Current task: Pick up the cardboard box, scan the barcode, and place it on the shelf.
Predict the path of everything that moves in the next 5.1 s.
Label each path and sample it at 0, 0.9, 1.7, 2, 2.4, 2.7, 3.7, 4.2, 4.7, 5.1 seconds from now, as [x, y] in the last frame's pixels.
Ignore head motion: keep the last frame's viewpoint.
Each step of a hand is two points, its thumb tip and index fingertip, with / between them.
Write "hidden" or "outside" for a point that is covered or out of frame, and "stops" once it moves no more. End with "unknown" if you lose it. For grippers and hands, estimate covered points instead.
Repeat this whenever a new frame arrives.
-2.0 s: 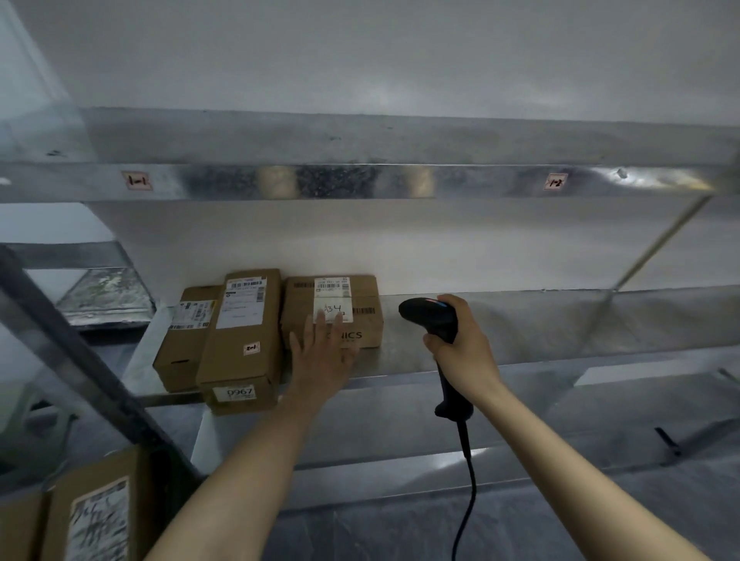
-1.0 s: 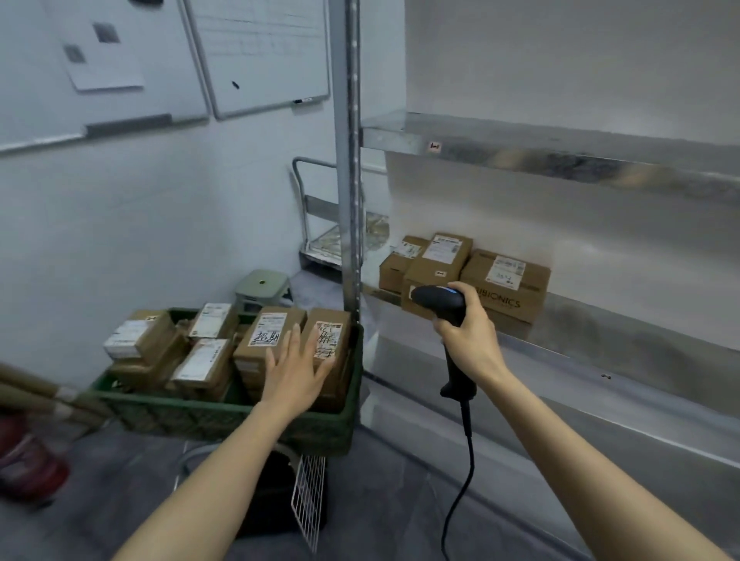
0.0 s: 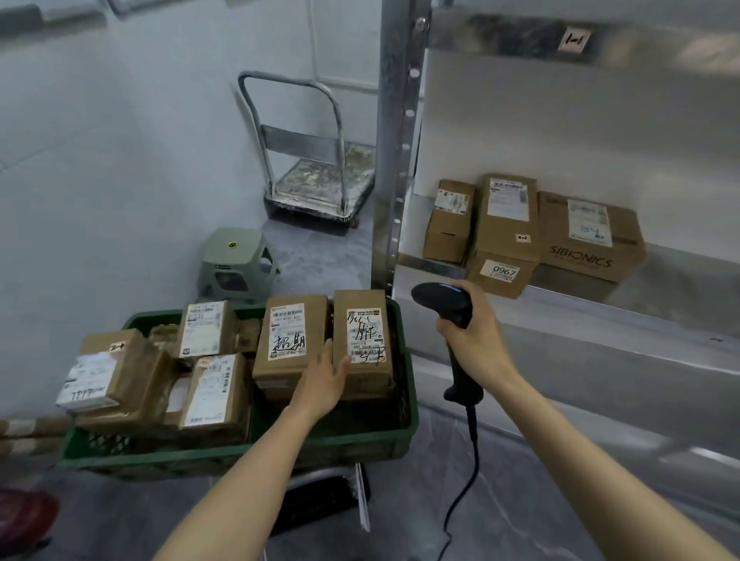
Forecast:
black handheld barcode scanner: [452, 322] [446, 321] [449, 333] [449, 338] [442, 338] [444, 332] outside outside outside outside
tall cardboard box with scribbled label: [362, 341] [364, 338] [365, 338] [365, 337] [368, 339] [368, 324] [448, 312] [532, 261] [549, 235] [532, 234]
left hand: [352, 353]/[330, 336] [358, 350]/[351, 336] [376, 356]/[345, 329] [375, 357]/[343, 332] [374, 361]/[342, 336] [373, 350]/[340, 322] [498, 396]/[426, 335] [591, 374]/[513, 290] [601, 344]/[523, 261] [580, 339]/[503, 258]
right hand: [442, 323]/[445, 287] [436, 321]/[438, 289] [438, 335]/[443, 302] [436, 339]/[442, 307] [432, 341]/[437, 307] [436, 334]/[441, 298] [699, 443]/outside outside outside outside

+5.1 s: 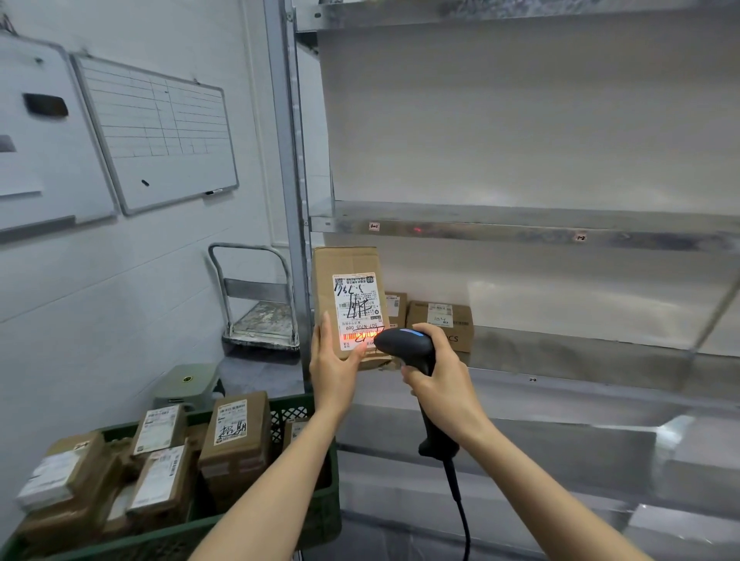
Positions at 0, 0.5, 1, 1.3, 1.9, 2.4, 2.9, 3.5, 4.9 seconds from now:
black handheld barcode scanner: [419, 367] [427, 361] [446, 331] [425, 303] [378, 273] [385, 261] [384, 263] [394, 265] [383, 267]
tall cardboard box with scribbled label: [353, 307] [352, 305] [349, 271] [343, 234] [337, 204] [338, 196] [339, 193] [345, 189] [352, 191]
left hand: [361, 342]/[321, 310] [362, 341]/[320, 308] [360, 303]/[317, 268] [345, 262]/[308, 229] [326, 218]/[300, 191] [332, 206]/[305, 181] [333, 195]/[307, 169] [337, 182]/[311, 154] [324, 202]/[303, 179]
right hand: [402, 367]/[405, 327] [413, 362]/[418, 321] [439, 336]/[441, 297] [420, 305]/[421, 272] [372, 274]/[378, 246] [379, 264]/[385, 236] [378, 266]/[383, 238] [388, 268]/[393, 243] [379, 270]/[382, 243]

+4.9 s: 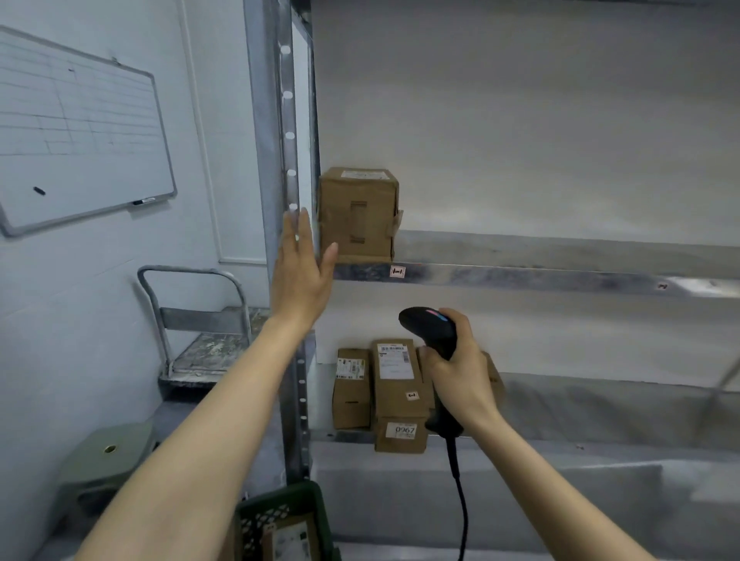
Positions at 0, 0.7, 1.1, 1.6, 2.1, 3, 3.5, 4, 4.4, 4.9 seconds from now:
black handheld barcode scanner: [437, 347] [352, 423] [292, 471] [254, 504] [260, 515] [258, 521] [250, 523] [271, 514] outside outside
cardboard box with handwritten label and red-printed tape: outside outside outside outside outside outside outside [199, 544] outside outside
left hand: [336, 244]/[301, 207] [206, 435]/[164, 406] [132, 555]/[93, 534] outside outside outside outside outside/[158, 542] outside outside/[419, 552]
right hand: [429, 350]/[435, 311] [342, 426]/[343, 380] [281, 475]/[283, 425] [248, 513]/[248, 467] [251, 526]/[258, 481] [249, 534]/[257, 487] [240, 533]/[250, 487] [264, 525]/[269, 475] outside/[405, 508] outside

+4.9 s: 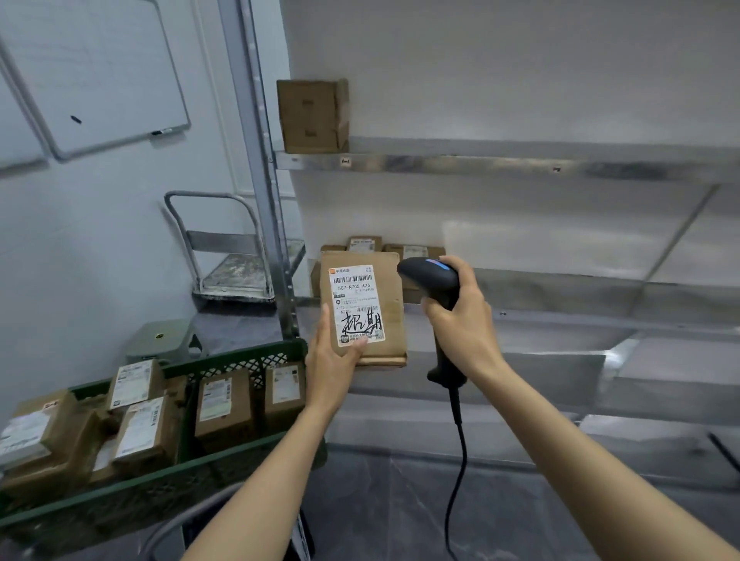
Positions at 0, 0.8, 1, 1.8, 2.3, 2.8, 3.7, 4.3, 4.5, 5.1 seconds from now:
black handheld barcode scanner: [438, 297] [446, 290] [444, 291] [452, 290] [476, 276] [505, 249] [455, 199] [452, 184] stops
cardboard box with handwritten label and red-printed tape: [363, 308] [395, 288] [396, 288] [400, 285] [409, 271] [404, 211] [381, 145] [378, 138] [379, 133] [379, 131]
left hand: [365, 336]/[323, 301] [393, 316]/[355, 274] [393, 314]/[354, 273] [397, 310]/[358, 271] [409, 298]/[367, 258] [406, 236]/[360, 198] [376, 152]/[340, 124] [375, 137]/[339, 117] [377, 132]/[341, 112] [389, 152]/[354, 112]
right hand: [430, 300]/[434, 260] [438, 293]/[437, 252] [436, 293]/[435, 251] [443, 291]/[445, 252] [469, 279]/[471, 235] [492, 247]/[505, 209] [446, 202]/[458, 167] [442, 187]/[455, 154] stops

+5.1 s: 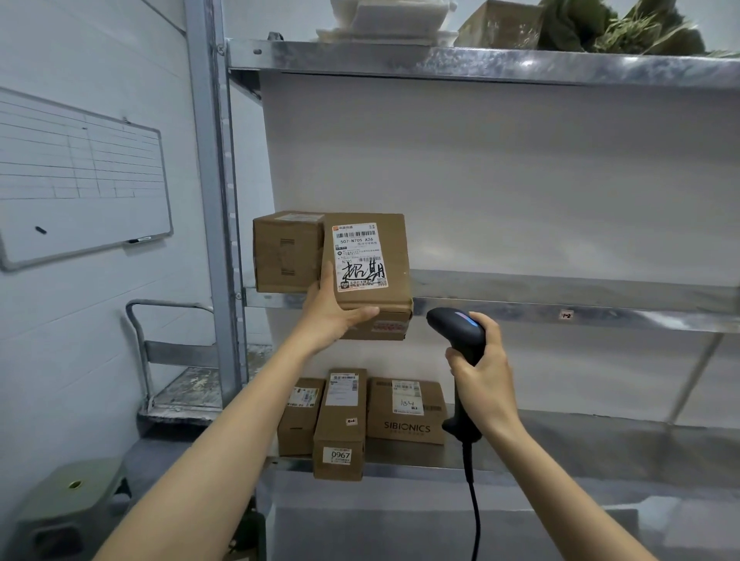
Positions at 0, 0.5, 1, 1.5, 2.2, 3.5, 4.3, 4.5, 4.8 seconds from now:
black handheld barcode scanner: [462, 348] [468, 351] [463, 349] [458, 351] [451, 354] [247, 488] [247, 526] [264, 540] [274, 549]
cardboard box with handwritten label and red-printed tape: [368, 274] [369, 267] [369, 262] [370, 256] [363, 264] stops
left hand: [382, 307]/[340, 257] [372, 257]/[321, 239] [377, 251]/[323, 230] [372, 257]/[329, 236] [364, 287]/[327, 253] outside outside outside outside
right hand: [452, 351]/[464, 315] [455, 354]/[469, 318] [451, 352]/[462, 319] [448, 355]/[457, 323] [440, 359]/[449, 324] [238, 492]/[247, 442] [236, 532]/[251, 490] [253, 548]/[267, 507] [263, 555]/[276, 517]

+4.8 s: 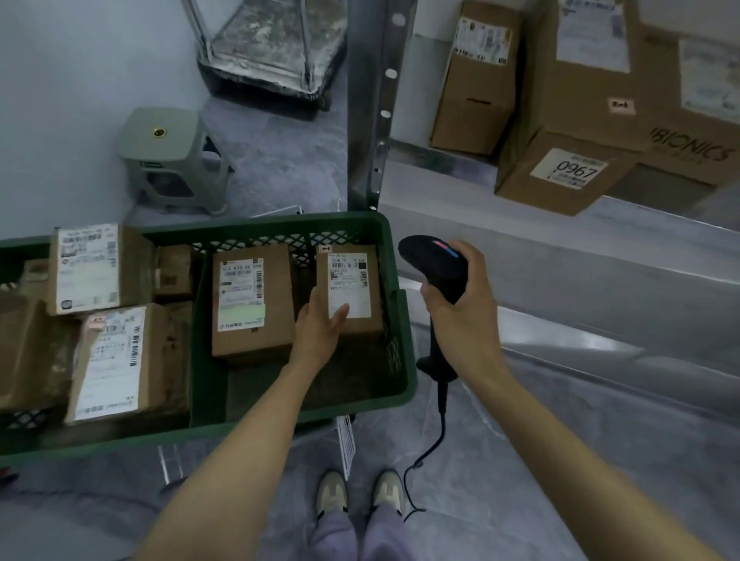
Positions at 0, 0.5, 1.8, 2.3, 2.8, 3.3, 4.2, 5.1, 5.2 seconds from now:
black handheld barcode scanner: [441, 281] [427, 289] [476, 285] outside hidden hidden hidden hidden hidden
small cardboard box with white label and corner sticker: [349, 290] [349, 289] [341, 266] [372, 265] [673, 391] outside outside outside outside
left hand: [346, 306]/[317, 285] [356, 309]/[317, 276] [347, 289]/[305, 245] [390, 313]/[306, 240] outside/[603, 410] unknown
right hand: [425, 284]/[445, 242] [413, 292]/[431, 253] [456, 289]/[494, 228] outside unknown

